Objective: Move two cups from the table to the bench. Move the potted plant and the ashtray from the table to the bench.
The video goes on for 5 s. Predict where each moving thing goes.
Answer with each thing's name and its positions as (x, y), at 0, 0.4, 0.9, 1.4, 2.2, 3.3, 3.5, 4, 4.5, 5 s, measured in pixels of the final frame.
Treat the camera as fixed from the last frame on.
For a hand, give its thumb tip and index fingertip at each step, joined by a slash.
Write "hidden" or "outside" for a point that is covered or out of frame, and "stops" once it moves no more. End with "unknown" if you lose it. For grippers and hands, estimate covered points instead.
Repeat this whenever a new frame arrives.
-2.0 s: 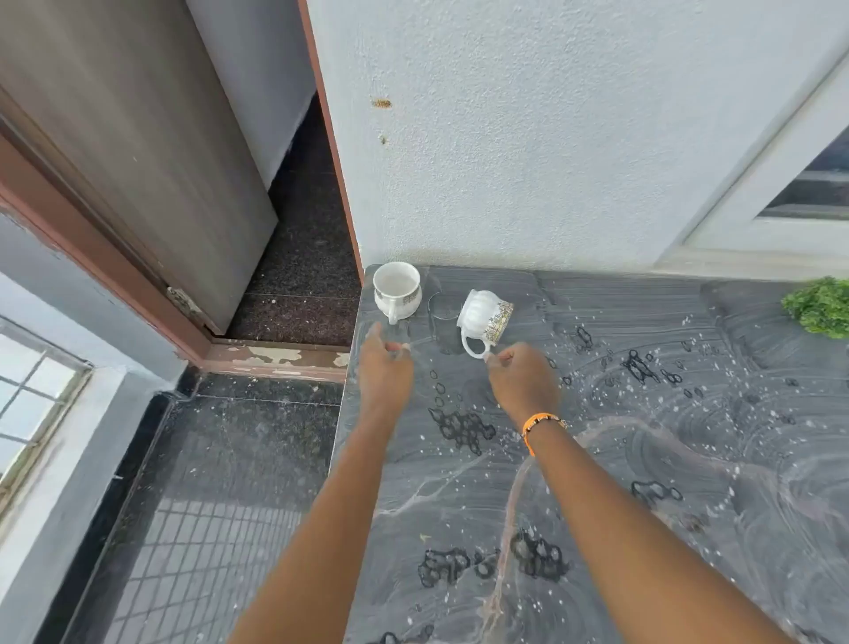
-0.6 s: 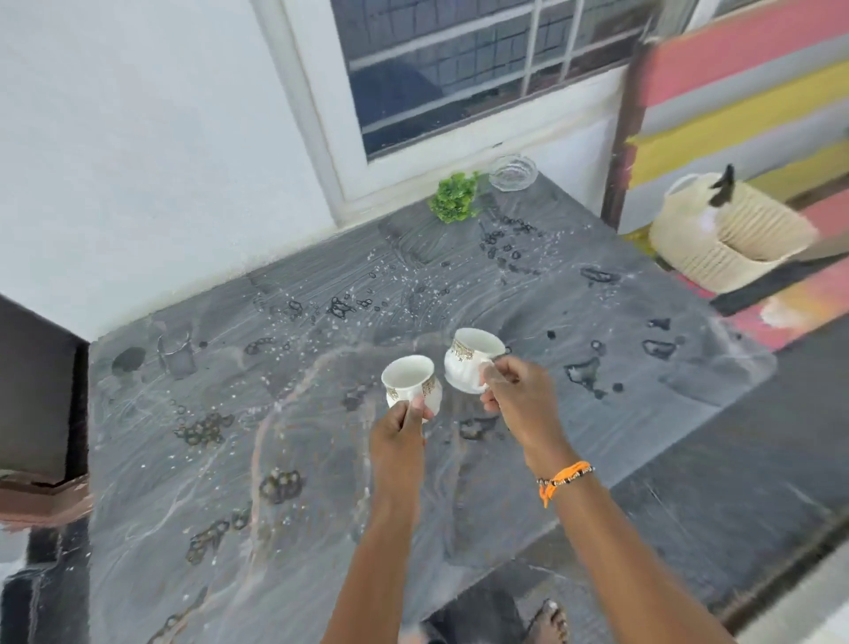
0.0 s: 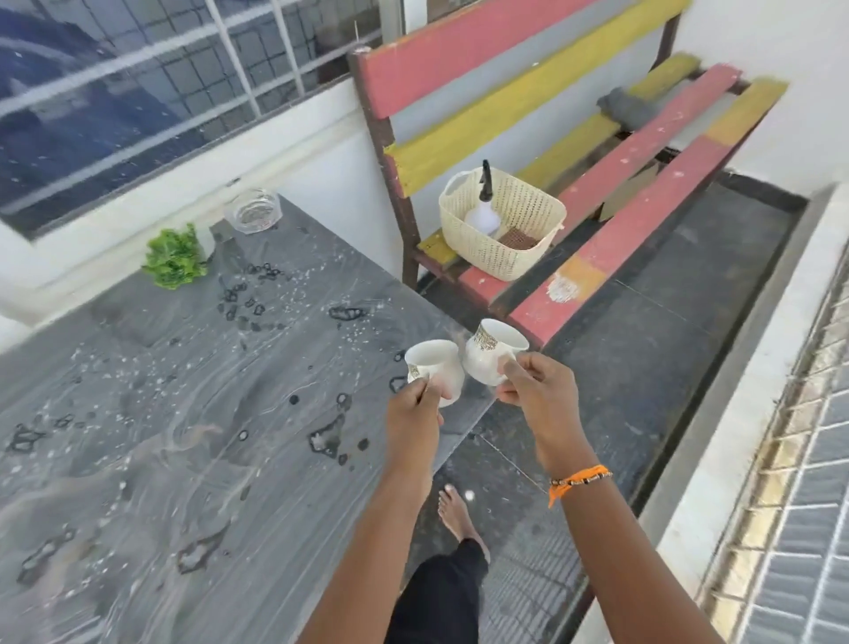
white cup with gold trim: (434, 369) (530, 283) (551, 281) (543, 291) stops
white cup with gold trim: (494, 352) (572, 281) (570, 276) (561, 284) stops
small green potted plant: (178, 255) (178, 255) (178, 255) (178, 255) (178, 255) (178, 255) (168, 250) (193, 251) (188, 265) (200, 260)
clear glass ashtray: (253, 211) (253, 211) (253, 211) (253, 211) (253, 211) (253, 211) (255, 212) (266, 238) (271, 240) (318, 250)
left hand: (435, 381)/(449, 402) (529, 298)/(545, 310) (550, 302)/(563, 306) (552, 310)/(557, 319) (511, 275)/(518, 271) (188, 256)/(206, 254) (175, 259)/(187, 256) (175, 270)/(179, 269) (219, 289)/(172, 284) (232, 284)/(218, 281)
right hand: (505, 360)/(508, 383) (576, 290)/(578, 310) (577, 293)/(581, 296) (569, 300)/(572, 304) (524, 272)/(523, 275) (262, 242)/(246, 213) (264, 240)/(251, 222) (285, 230)/(280, 219) (288, 234)/(295, 233) (337, 238)/(345, 239)

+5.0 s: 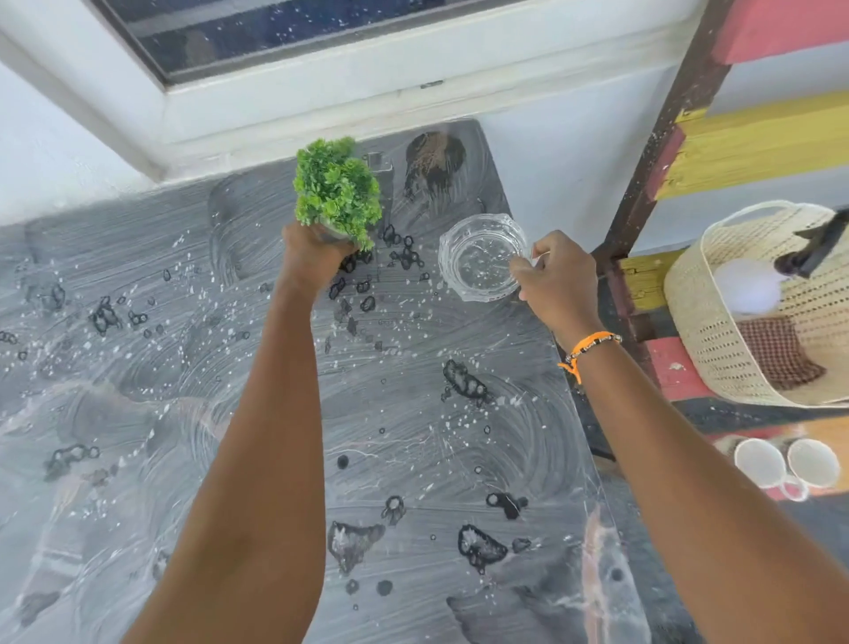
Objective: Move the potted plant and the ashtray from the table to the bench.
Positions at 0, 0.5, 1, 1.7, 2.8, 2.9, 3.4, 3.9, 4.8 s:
white cup with gold trim: (812, 463) (812, 463) (812, 463) (812, 463) (834, 524) (830, 523) (812, 515) (803, 490) (794, 456)
small green potted plant: (337, 193) (525, 264) outside outside (825, 453) (835, 447) outside outside outside
clear glass ashtray: (483, 258) (645, 324) outside outside outside stops
left hand: (357, 245)/(341, 237) (600, 311)/(530, 296) outside/(820, 455) outside (815, 488)/(799, 455) (827, 482)/(808, 449) outside/(830, 419) (830, 476)/(840, 452) (823, 442)/(847, 431)
right hand: (518, 258)/(529, 261) (673, 341)/(682, 346) outside outside outside outside outside outside (838, 494)/outside

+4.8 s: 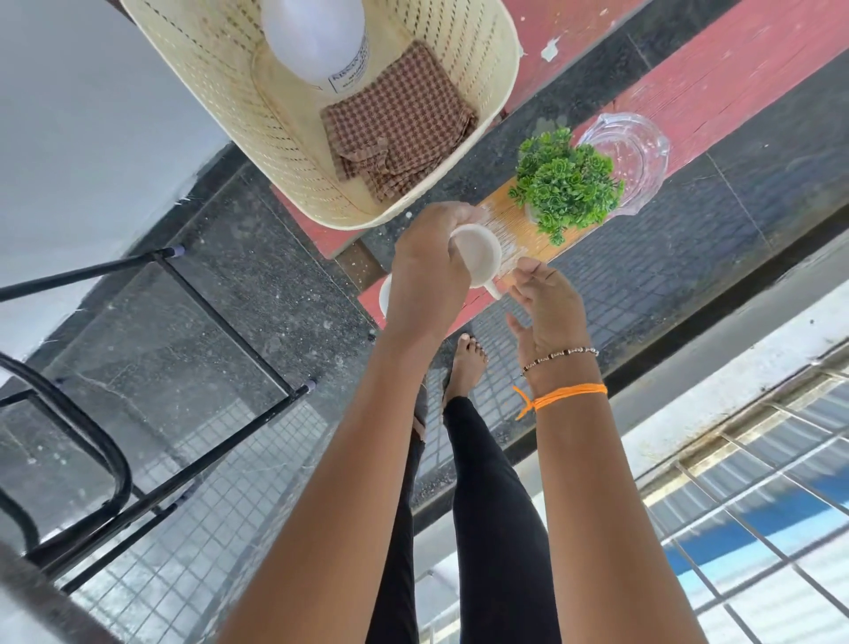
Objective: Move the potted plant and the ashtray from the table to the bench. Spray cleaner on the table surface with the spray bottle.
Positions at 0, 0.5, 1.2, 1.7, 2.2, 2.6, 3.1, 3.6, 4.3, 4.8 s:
white spray bottle with black nozzle: (316, 36) (316, 36) (303, 24) (220, 103) outside outside outside outside outside outside
left hand: (442, 247)/(474, 210) (322, 179)/(341, 155) (289, 113)/(289, 77) (123, 239)/(112, 195) outside outside outside outside outside outside
right hand: (514, 285)/(514, 267) (431, 166)/(407, 147) outside outside outside outside outside outside outside outside

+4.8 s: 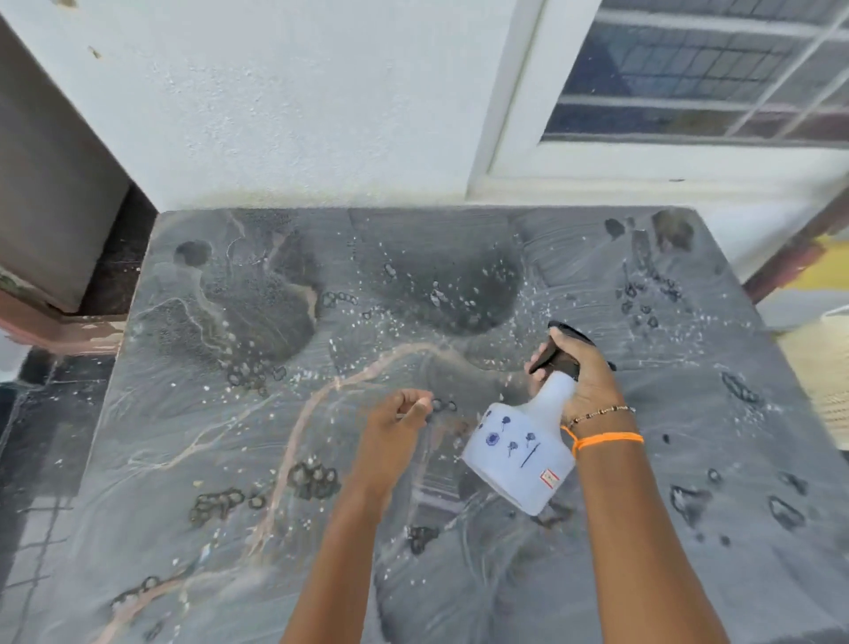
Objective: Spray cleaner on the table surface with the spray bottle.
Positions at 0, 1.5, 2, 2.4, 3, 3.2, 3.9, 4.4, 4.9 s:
white spray bottle with black nozzle: (524, 446) outside outside outside outside outside outside (836, 359) (836, 359)
left hand: (426, 396)/(437, 400) outside outside outside/(702, 615) outside outside outside outside outside
right hand: (547, 331)/(542, 348) (402, 615)/outside (594, 570)/(610, 611) (764, 588)/(779, 625) outside outside outside outside (846, 407)/(837, 386)

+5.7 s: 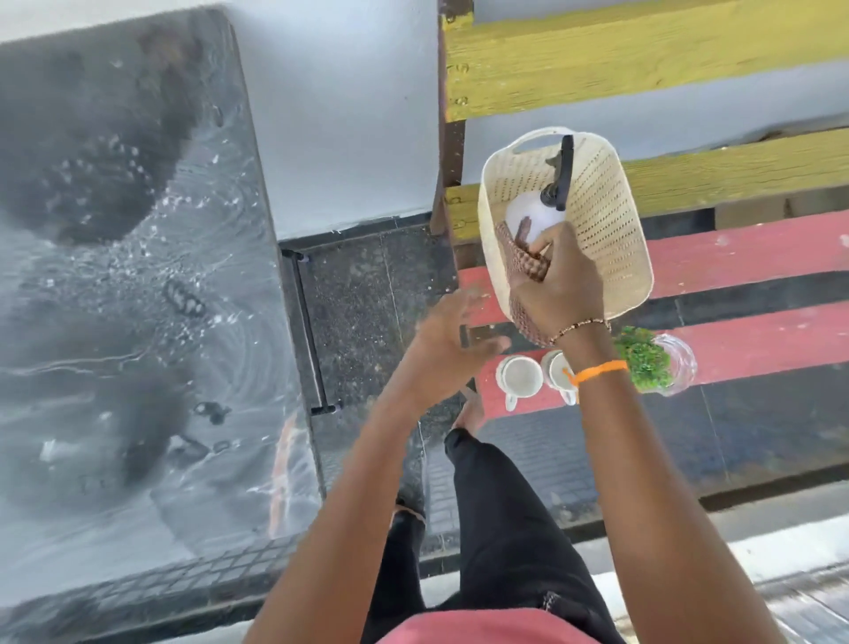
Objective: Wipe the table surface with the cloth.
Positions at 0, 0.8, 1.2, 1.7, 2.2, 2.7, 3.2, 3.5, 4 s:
red checkered cloth: (523, 276) outside outside outside outside outside outside outside outside
left hand: (507, 339)/(491, 291) outside outside outside outside outside outside outside outside
right hand: (517, 271)/(534, 248) outside outside outside outside outside outside outside outside

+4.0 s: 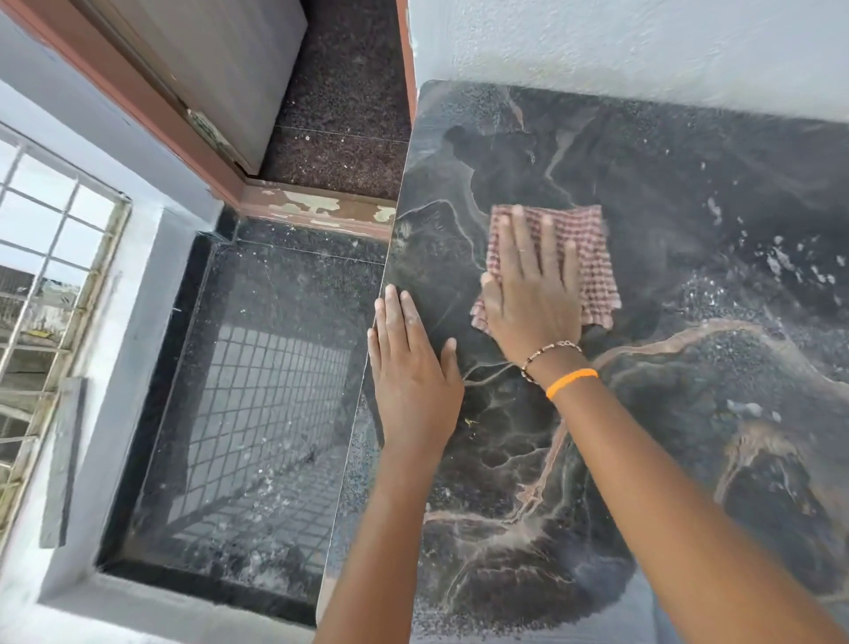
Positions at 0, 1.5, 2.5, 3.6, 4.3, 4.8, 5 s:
red checkered cloth: (547, 268) (473, 252) (629, 410) (788, 318) outside (844, 175) outside
left hand: (446, 336)/(399, 291) (413, 384)/(409, 309) (548, 453)/(515, 369) (801, 449)/(743, 352) (839, 417)/(781, 316) outside/(833, 300) outside/(837, 298)
right hand: (492, 278)/(508, 220) (418, 283)/(418, 227) (565, 415)/(570, 359) (739, 345)/(725, 290) (799, 310)/(811, 256) (797, 178)/(799, 128) outside

